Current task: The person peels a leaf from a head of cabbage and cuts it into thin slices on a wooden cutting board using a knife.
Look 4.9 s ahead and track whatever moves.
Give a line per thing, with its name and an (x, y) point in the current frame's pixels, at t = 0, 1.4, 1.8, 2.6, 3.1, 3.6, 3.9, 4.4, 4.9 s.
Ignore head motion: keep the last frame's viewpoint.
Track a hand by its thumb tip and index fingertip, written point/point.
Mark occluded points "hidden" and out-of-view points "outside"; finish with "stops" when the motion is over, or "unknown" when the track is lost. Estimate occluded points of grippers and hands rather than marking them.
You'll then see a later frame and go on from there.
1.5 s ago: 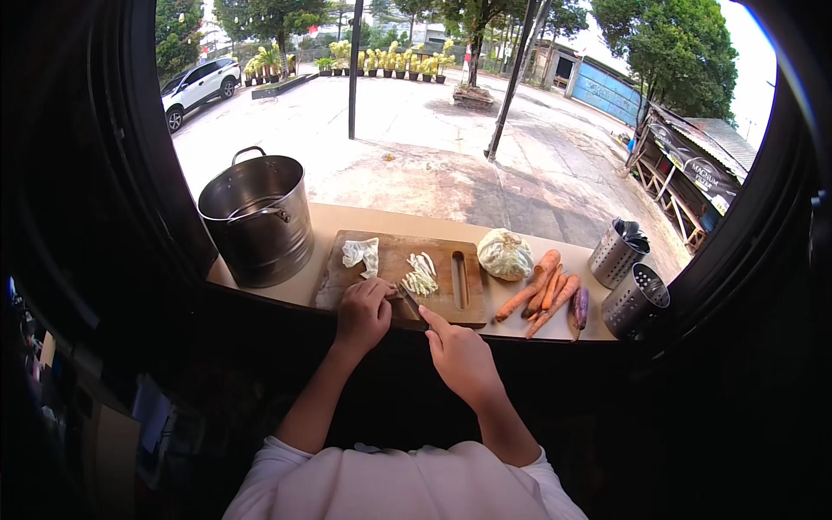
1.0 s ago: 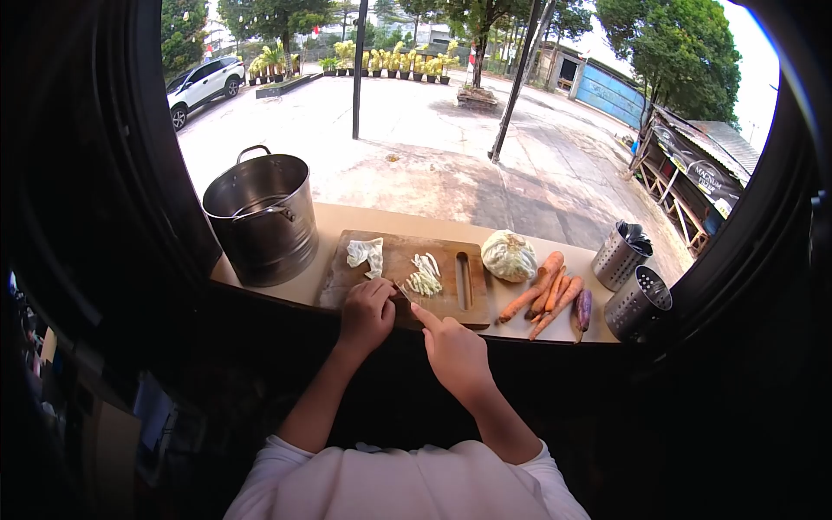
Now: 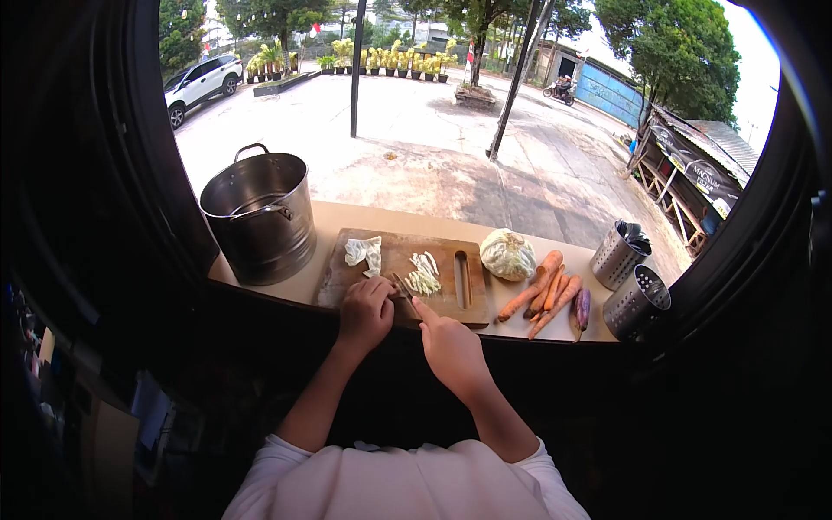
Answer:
small kitchen knife: (407, 292) (410, 303) (402, 292) (419, 315) (423, 294) (427, 307) (442, 301) (412, 306) (408, 304)
left hand: (386, 299)/(390, 294) (388, 299)/(390, 295) (387, 300)/(390, 295) (386, 297)/(393, 293) (385, 298)/(395, 285) (393, 298)/(408, 276) (389, 298)/(404, 271) (384, 302)/(391, 293) (382, 302)/(389, 297)
right hand: (423, 328)/(418, 302) (424, 336)/(421, 307) (415, 325)/(412, 299) (440, 353)/(437, 324) (438, 330)/(432, 303) (448, 338)/(440, 313) (453, 337)/(450, 308) (431, 346)/(424, 312) (424, 349)/(419, 314)

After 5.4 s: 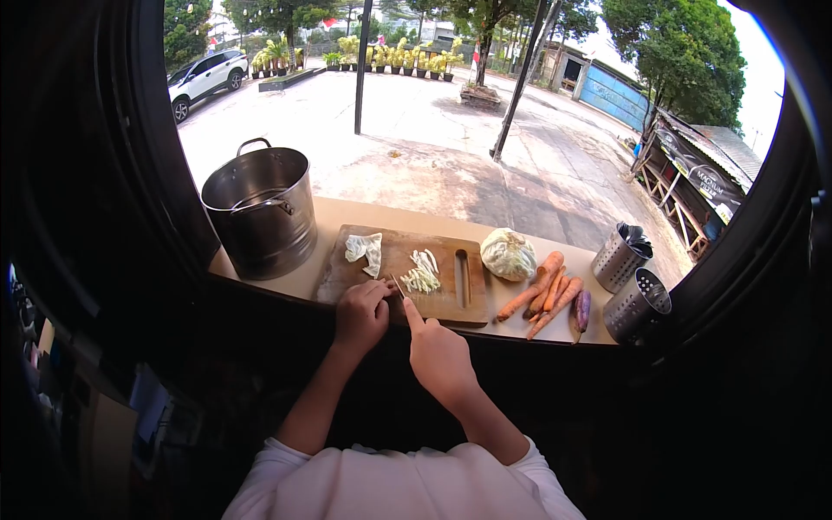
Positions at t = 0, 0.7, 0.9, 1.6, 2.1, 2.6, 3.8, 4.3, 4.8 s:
small kitchen knife: (402, 292) (410, 298) (413, 290) (404, 298) (399, 296) (400, 295) (418, 300) (398, 299) (396, 300)
left hand: (380, 299)/(387, 294) (380, 299)/(390, 292) (383, 300)/(392, 291) (380, 305)/(387, 293) (380, 304)/(389, 292) (380, 303)/(388, 291) (385, 288)/(400, 271) (376, 300)/(385, 292) (376, 301)/(383, 295)
right hand: (419, 337)/(411, 300) (429, 344)/(421, 310) (430, 332)/(424, 300) (423, 343)/(417, 307) (417, 349)/(410, 308) (421, 341)/(413, 305) (434, 344)/(428, 308) (414, 340)/(412, 306) (409, 336)/(407, 312)

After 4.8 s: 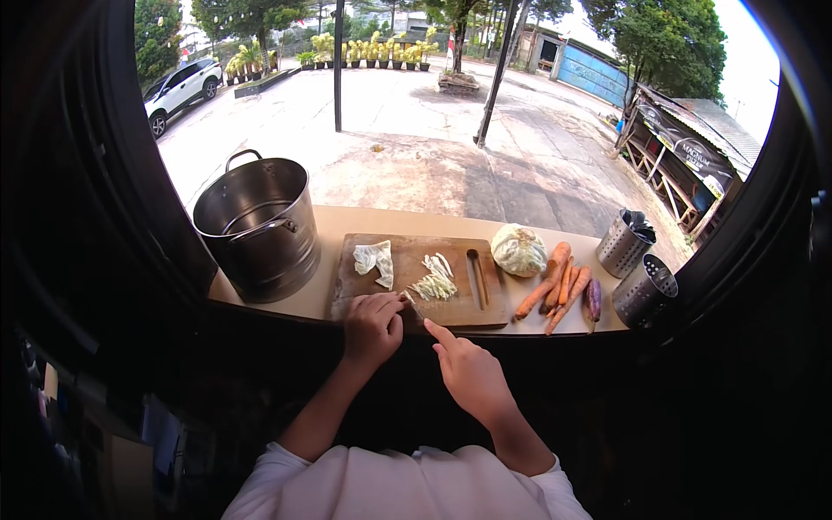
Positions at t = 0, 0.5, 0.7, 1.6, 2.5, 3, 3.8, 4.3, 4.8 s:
right hand: (437, 349)/(431, 324) (433, 339)/(427, 316) (429, 343)/(423, 320) (441, 354)/(435, 329) (439, 331)/(435, 304) (439, 346)/(432, 319) (433, 341)/(426, 317) (434, 333)/(426, 311) (445, 350)/(438, 325)

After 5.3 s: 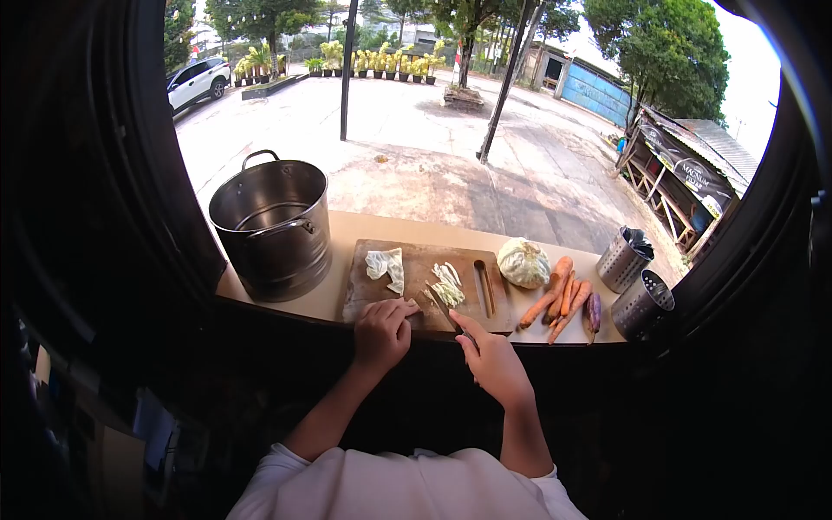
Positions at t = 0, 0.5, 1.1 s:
left hand: (401, 318)/(413, 310) (410, 315)/(430, 290) (402, 322)/(413, 306)
right hand: (458, 339)/(456, 313) (463, 350)/(460, 327) (466, 356)/(462, 327)

